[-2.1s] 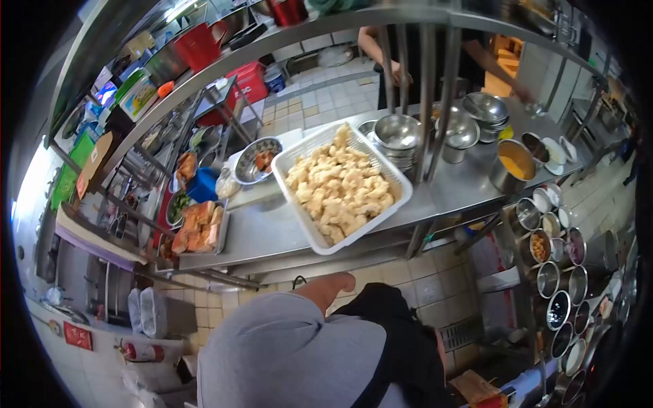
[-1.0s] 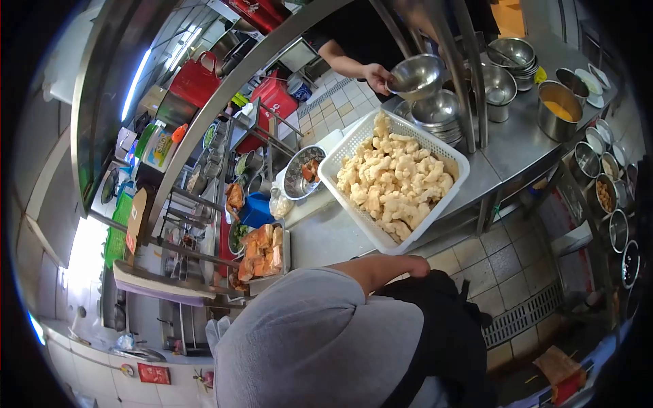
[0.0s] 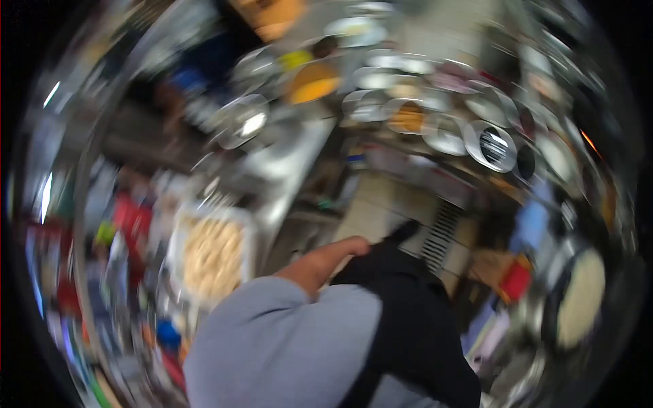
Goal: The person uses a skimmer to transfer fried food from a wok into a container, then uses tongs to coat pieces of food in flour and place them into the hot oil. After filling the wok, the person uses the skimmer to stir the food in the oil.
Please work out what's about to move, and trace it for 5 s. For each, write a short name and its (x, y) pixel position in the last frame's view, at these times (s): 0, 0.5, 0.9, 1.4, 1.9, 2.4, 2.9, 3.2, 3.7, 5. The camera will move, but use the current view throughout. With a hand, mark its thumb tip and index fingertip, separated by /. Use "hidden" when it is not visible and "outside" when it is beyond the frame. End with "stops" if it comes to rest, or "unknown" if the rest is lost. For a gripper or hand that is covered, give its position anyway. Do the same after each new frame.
long-handled wire mesh skimmer: hidden (518, 375) (518, 379) (544, 391) (515, 376) (517, 378) (558, 401) (588, 359) (589, 346) (576, 321)
left hand: (372, 250)/(365, 250) (433, 206)/(430, 206) (449, 226)/(447, 227) (458, 252)/(457, 250) (469, 305)/(473, 300) (466, 309)/(470, 304) (455, 243)/(455, 239) (438, 215)/(437, 213) stops
right hand: (424, 295)/(422, 294) (419, 341)/(417, 340) (467, 387)/(474, 394) (484, 392)/(491, 399) (451, 370)/(465, 379) (456, 385)/(467, 392) outside (538, 396)/(540, 396) (544, 377)/(548, 376) (550, 364)/(550, 361)

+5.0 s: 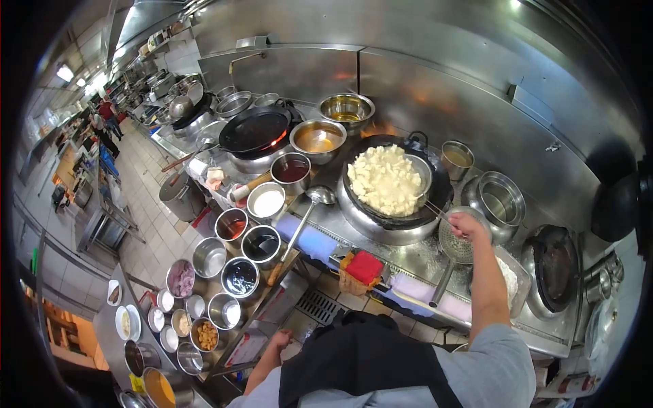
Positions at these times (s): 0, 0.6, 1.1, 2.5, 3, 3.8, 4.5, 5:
long-handled wire mesh skimmer: (414, 184) (422, 172) (406, 158) (400, 187) (428, 165) (403, 175) (383, 183) (382, 181)
pale battered fried food pieces: (385, 181) (391, 180) (377, 182) (417, 187) stops
left hand: (291, 332)/(294, 333) (292, 337)/(294, 335) (287, 337)/(290, 336) (378, 215)/(377, 212) (394, 230)/(392, 220) (394, 250)/(393, 226) (316, 346)/(312, 340) (315, 337)/(312, 335)
right hand: (448, 218)/(445, 219) (441, 234)/(440, 228) (425, 223)/(430, 214) (425, 273)/(427, 259) (449, 253)/(452, 242) (435, 245)/(435, 235) (444, 258)/(440, 246) (444, 243)/(439, 230)

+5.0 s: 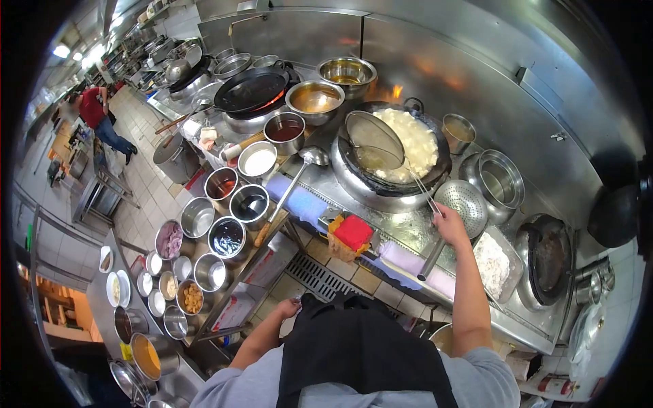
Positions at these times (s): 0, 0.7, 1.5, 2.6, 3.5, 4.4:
long-handled wire mesh skimmer: (377, 143) (391, 149) (384, 138) (388, 146) (392, 148) (447, 150)
left hand: (301, 302)/(298, 300) (366, 212)/(365, 189) (386, 205)/(384, 179) (391, 206)/(385, 183) (388, 209)/(381, 180) (382, 208)/(381, 181)
right hand: (438, 214)/(433, 200) (430, 237)/(431, 224) (430, 232)/(430, 219) (430, 227)/(428, 216) (428, 220)/(424, 215) (456, 235)/(455, 227)

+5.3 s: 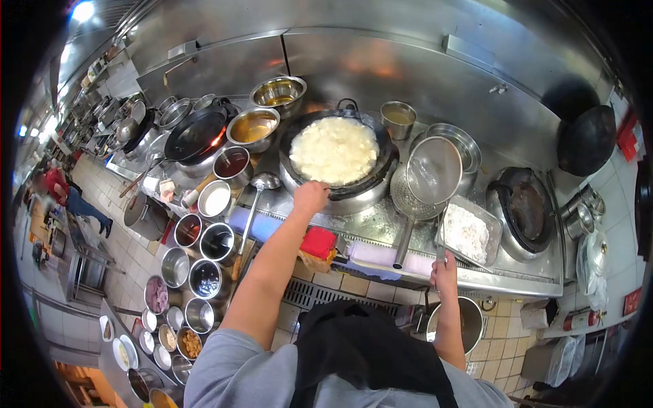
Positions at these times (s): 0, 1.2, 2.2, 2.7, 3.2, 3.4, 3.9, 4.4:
long-handled wire mesh skimmer: (435, 173) (427, 152) (393, 116) (380, 119) (384, 126) (382, 125) (382, 118) (366, 111)
left hand: (328, 189)/(326, 186) (317, 186)/(315, 183) (328, 209)/(322, 185) (331, 211)/(329, 187) (346, 293)/(351, 281) (347, 289)/(349, 276) (365, 276)/(362, 276) (327, 210)/(320, 181)
right hand: (438, 259)/(440, 250) (434, 245)/(436, 237) (405, 205)/(409, 195) (395, 204)/(398, 195) (404, 221)/(406, 211) (408, 223)/(411, 213) (426, 194)/(427, 186) (406, 162)/(406, 155)

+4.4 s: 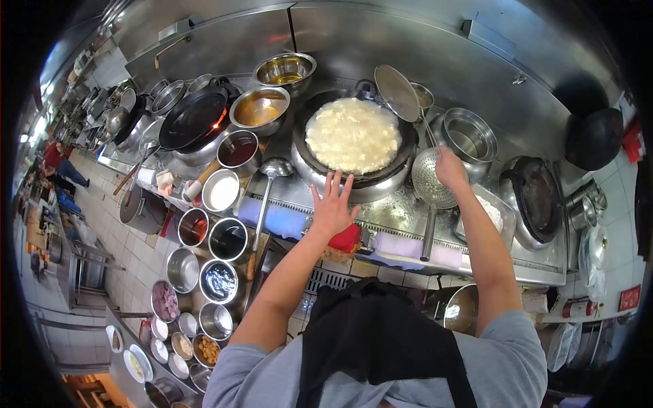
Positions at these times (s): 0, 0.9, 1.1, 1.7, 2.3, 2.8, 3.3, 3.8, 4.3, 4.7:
long-handled wire mesh skimmer: (399, 96) (386, 129) (373, 127) (382, 133) (396, 137) (462, 157) (478, 165) (467, 146) (469, 145) (464, 138)
pale battered fried food pieces: (353, 136) (344, 135) (344, 134) (349, 137) (377, 130) (451, 150) (435, 182) stops
left hand: (357, 204)/(350, 173) (356, 201)/(344, 176) (358, 199)/(344, 176) (357, 199)/(344, 177) (359, 202)/(346, 178) (357, 202)/(344, 174) (357, 198)/(342, 172) (353, 199)/(339, 174) (361, 192)/(345, 168) (368, 188)/(350, 160)
right hand: (441, 154)/(440, 146) (418, 177)/(412, 172) (399, 180)/(395, 172) (416, 178)/(414, 174) (426, 196)/(424, 189) (476, 230)/(476, 221) (472, 241)/(476, 230) (474, 226)/(477, 214) (474, 222)/(478, 212) (472, 215)/(476, 207)

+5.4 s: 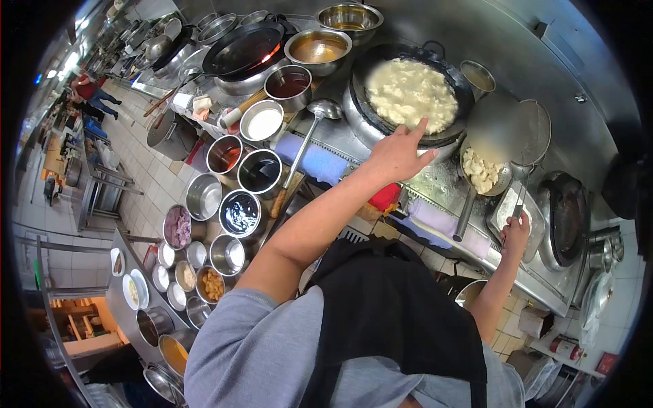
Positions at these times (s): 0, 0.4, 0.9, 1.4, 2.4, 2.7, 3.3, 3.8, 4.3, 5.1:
long-handled wire mesh skimmer: (527, 136) (531, 141) (482, 75) (455, 97) (434, 90) (466, 96) (528, 171) (536, 168) (546, 170) (460, 90)
perforated steel colander ladle: (485, 170) (485, 170) (485, 170) (485, 170) (485, 170) (485, 170) (485, 170) (493, 170) (498, 169) (490, 162)
pale battered fried food pieces: (482, 169) (482, 169) (482, 169) (482, 169) (482, 169) (482, 169) (482, 169) (494, 167) (498, 166) (492, 158)
left hand: (433, 152)/(422, 118) (459, 265)/(475, 260) (406, 156)/(408, 124) (407, 161)/(398, 128) (315, 266)/(315, 262) (313, 245)/(311, 243) (340, 243)/(336, 241) (465, 223)/(462, 234) (462, 214)/(461, 228) (302, 249)/(299, 253)
right hand: (514, 215)/(519, 207) (515, 211)/(520, 203) (502, 154)/(504, 147) (466, 156)/(462, 150) (455, 158)/(455, 153) (475, 185)/(475, 176) (508, 244)/(511, 236) (509, 238)/(516, 229) (516, 242)/(522, 233) (482, 152)/(480, 144)

